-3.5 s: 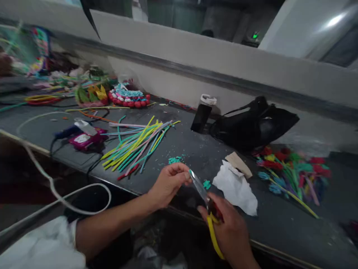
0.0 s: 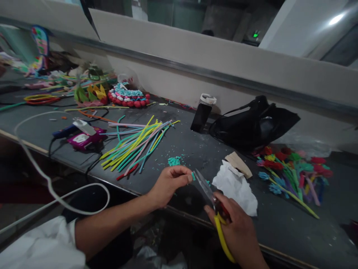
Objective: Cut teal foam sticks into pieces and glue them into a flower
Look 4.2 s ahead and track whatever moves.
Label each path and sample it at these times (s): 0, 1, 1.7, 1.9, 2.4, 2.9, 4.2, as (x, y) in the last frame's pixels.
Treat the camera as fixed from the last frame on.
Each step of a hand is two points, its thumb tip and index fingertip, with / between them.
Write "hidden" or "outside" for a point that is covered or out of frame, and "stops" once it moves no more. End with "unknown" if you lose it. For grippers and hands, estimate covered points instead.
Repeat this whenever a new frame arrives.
scissors with yellow and red handles: (215, 208) (213, 209) (221, 196) (223, 195) (225, 198) (224, 204) (213, 207)
short teal stick piece: (194, 176) (192, 177) (201, 194) (202, 195) (203, 194) (196, 183) (191, 176)
left hand: (194, 179)/(192, 178) (193, 178)/(191, 178) (201, 196)/(202, 194) (203, 197)/(203, 196) (204, 197)/(203, 196) (197, 185)/(195, 184) (194, 179)/(190, 178)
right hand: (209, 207)/(212, 197) (212, 209)/(212, 197) (206, 196)/(207, 183) (205, 196)/(211, 183) (206, 196)/(215, 184) (207, 201)/(210, 190) (215, 209)/(212, 196)

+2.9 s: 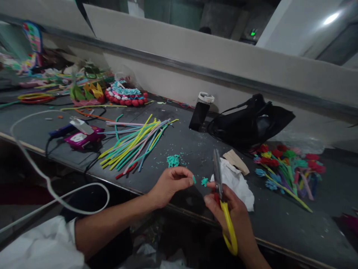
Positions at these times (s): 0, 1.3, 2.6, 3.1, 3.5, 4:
scissors with yellow and red handles: (222, 200) (211, 203) (223, 200) (221, 193) stops
short teal stick piece: (194, 180) (190, 173) (194, 178) (200, 191) (202, 192) (201, 195)
left hand: (196, 183)/(193, 181) (192, 176)/(189, 175) (195, 181)/(192, 180) (201, 193)/(200, 193) (202, 195)/(201, 195) (202, 198)/(201, 198)
right hand: (206, 197)/(208, 187) (213, 205)/(211, 193) (207, 198)/(209, 188) (203, 193)/(209, 180) (204, 194)/(214, 182) (204, 196)/(210, 184)

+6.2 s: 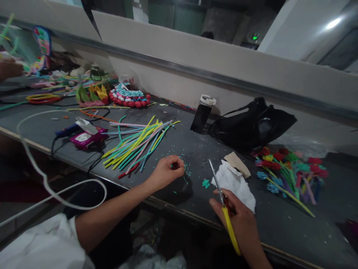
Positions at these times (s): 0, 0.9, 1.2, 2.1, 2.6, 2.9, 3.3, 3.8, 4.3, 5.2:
scissors with yellow and red handles: (223, 203) (231, 190) (223, 194) (211, 200) (210, 200) (211, 201) (222, 195) (223, 190) (228, 195) (225, 194)
short teal stick piece: hidden (206, 180) (203, 180) (193, 167) (193, 168) (194, 168) (199, 177) (204, 190) (206, 190) (205, 196)
left hand: (184, 170)/(183, 171) (202, 184)/(202, 185) (200, 182)/(200, 181) (196, 172)/(192, 170) (195, 172)/(192, 171) (195, 173)/(193, 172) (200, 180)/(197, 179) (206, 195)/(205, 192) (206, 193)/(205, 192) (206, 200)/(204, 199)
right hand: (211, 200)/(216, 195) (219, 190)/(220, 185) (215, 190)/(218, 184) (206, 198)/(210, 188) (205, 198)/(209, 189) (208, 200)/(211, 190) (208, 194)/(208, 186) (207, 192)/(211, 180) (209, 191)/(217, 180) (207, 197)/(212, 185)

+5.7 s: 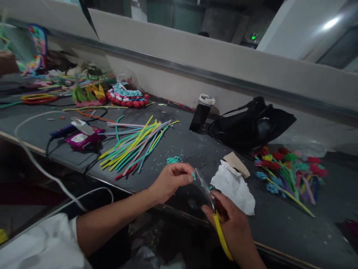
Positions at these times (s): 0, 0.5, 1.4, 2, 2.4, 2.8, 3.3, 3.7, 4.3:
scissors with yellow and red handles: (214, 209) (212, 208) (217, 207) (222, 195) (226, 199) (227, 202) (215, 207) (212, 209) (211, 207)
short teal stick piece: (194, 176) (192, 174) (195, 178) (202, 194) (205, 193) (204, 195) (195, 179) (193, 176) (192, 175)
left hand: (195, 180)/(192, 179) (195, 178)/(192, 176) (197, 182)/(193, 181) (203, 197)/(202, 197) (205, 195)/(203, 195) (204, 198)/(203, 198) (196, 182)/(192, 180) (196, 180)/(190, 179) (195, 179)/(190, 177)
right hand: (205, 206)/(209, 194) (206, 206)/(208, 196) (207, 205)/(209, 196) (205, 197)/(210, 184) (208, 195)/(216, 185) (209, 198)/(215, 188) (208, 204)/(210, 193) stops

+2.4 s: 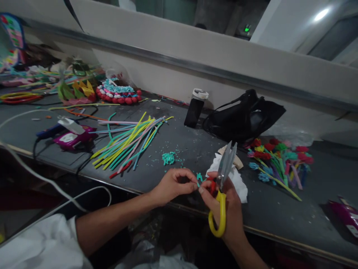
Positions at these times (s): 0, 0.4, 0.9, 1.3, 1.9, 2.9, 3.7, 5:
scissors with yellow and red handles: (219, 190) (220, 192) (209, 198) (207, 200) (206, 199) (228, 187) (222, 184) (204, 196)
short teal stick piece: (199, 185) (198, 187) (189, 173) (186, 169) (186, 169) hidden hidden hidden
short teal stick piece: hidden hidden hidden hidden hidden hidden (191, 175) (185, 162)
left hand: (199, 187)/(197, 187) (198, 190)/(197, 191) (190, 175)/(186, 174) (189, 174)/(184, 173) (189, 172)/(184, 172) (176, 164)/(182, 161) (187, 176)/(188, 178) (187, 167)/(185, 168)
right hand: (202, 187)/(209, 177) (203, 189)/(209, 180) (202, 195)/(204, 186) (203, 197)/(202, 187) (202, 197)/(202, 187) (214, 185)/(218, 180) (209, 183)/(212, 176) (197, 193)/(202, 183)

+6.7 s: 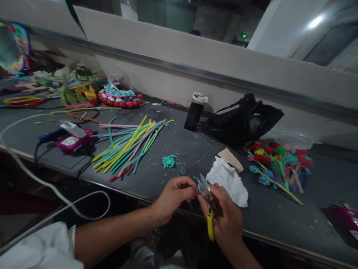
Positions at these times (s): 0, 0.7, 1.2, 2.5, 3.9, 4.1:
scissors with yellow and red handles: (210, 207) (224, 192) (223, 192) (215, 199) (206, 205) (207, 206)
short teal stick piece: (199, 188) (203, 188) (202, 191) (198, 208) (186, 173) (187, 173)
left hand: (197, 193)/(197, 196) (204, 192)/(202, 191) (202, 194)/(201, 192) (197, 213)/(200, 217) (189, 179)/(187, 179) (189, 180)/(187, 179)
right hand: (209, 201)/(204, 190) (205, 190)/(214, 181) (204, 194)/(213, 181) (198, 210)/(202, 193) (200, 204)/(203, 195) (203, 206)/(204, 195)

